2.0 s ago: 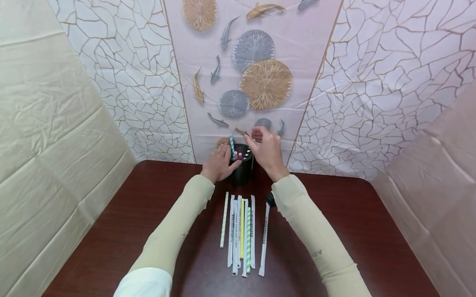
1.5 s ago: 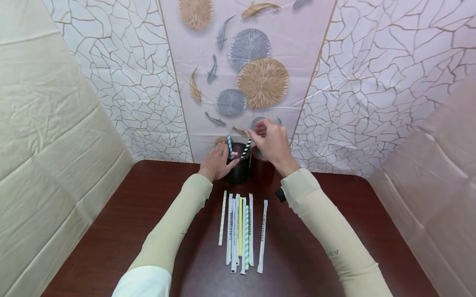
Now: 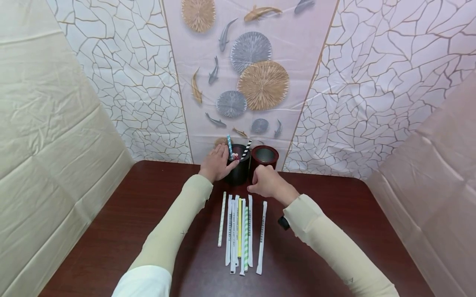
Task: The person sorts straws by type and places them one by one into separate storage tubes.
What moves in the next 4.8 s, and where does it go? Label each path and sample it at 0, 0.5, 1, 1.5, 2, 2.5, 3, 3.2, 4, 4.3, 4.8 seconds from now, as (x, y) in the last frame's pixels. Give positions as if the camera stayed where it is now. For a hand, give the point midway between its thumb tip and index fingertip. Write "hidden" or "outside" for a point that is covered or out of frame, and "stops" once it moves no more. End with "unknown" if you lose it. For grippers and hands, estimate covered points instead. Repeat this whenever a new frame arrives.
green and white striped straw: (246, 238) (246, 238) (246, 238) (246, 238) (249, 236) (250, 236) (250, 236) (251, 234) (256, 219) (259, 210) (264, 188)
right hand: (258, 189) (252, 204) (249, 212) (249, 213) (252, 213) (252, 213) (252, 212) (253, 210) (258, 198) (262, 189) (267, 170)

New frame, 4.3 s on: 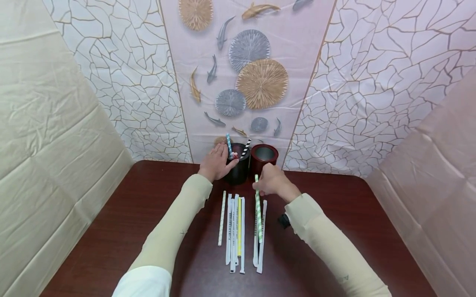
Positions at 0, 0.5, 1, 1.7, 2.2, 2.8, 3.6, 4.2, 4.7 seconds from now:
green and white striped straw: (259, 209) (263, 187) (264, 163) (256, 127) (246, 132) (243, 149) stops
right hand: (262, 188) (267, 168) (268, 142) (264, 115) (255, 120) (248, 131) (261, 129) (262, 151) (260, 175)

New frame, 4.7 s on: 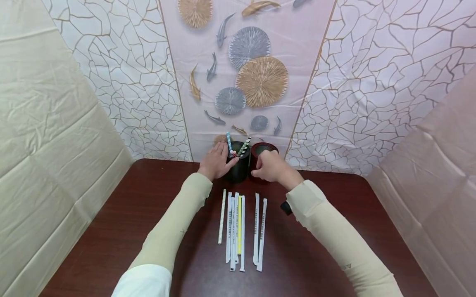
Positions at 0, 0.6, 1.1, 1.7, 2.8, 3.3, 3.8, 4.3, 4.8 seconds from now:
yellow straw: (239, 225) (239, 225) (239, 225) (240, 225) (241, 225) (244, 224) (252, 217) (259, 199) (265, 177)
right hand: (260, 174) (248, 192) (244, 199) (244, 203) (244, 204) (248, 201) (256, 193) (263, 178) (268, 157)

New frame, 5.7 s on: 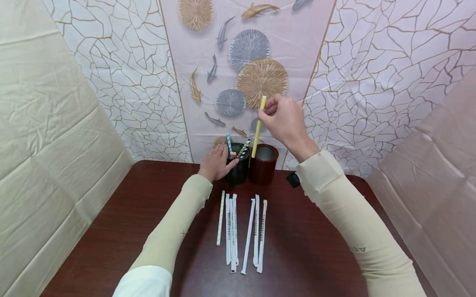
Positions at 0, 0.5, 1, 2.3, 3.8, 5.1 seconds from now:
yellow straw: (259, 126) (246, 133) (239, 141) (242, 149) stops
right hand: (266, 111) (254, 121) (247, 133) (248, 149) (227, 202) (233, 206)

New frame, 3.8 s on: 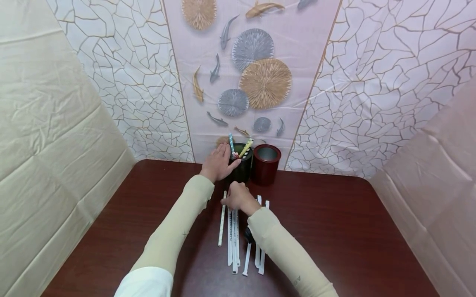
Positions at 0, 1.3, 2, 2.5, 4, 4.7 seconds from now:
pale cream patterned straw: (222, 219) (230, 218) (251, 205) (258, 185) (250, 132) (246, 140)
right hand: (229, 202) (235, 206) (254, 197) (260, 178) (257, 130) (251, 135)

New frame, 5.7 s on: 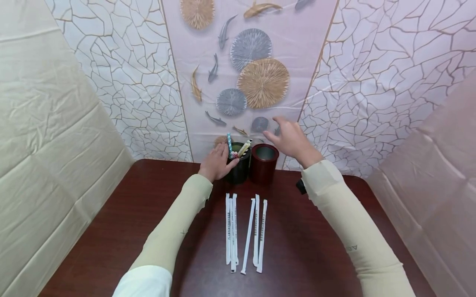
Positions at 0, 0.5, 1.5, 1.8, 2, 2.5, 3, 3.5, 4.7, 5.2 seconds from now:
white paper-wrapped straw: (228, 229) (228, 229) (228, 229) (228, 229) (228, 229) (228, 229) (228, 229) (228, 229) (226, 227) (227, 219)
right hand: (273, 125) (277, 137) (275, 153) stops

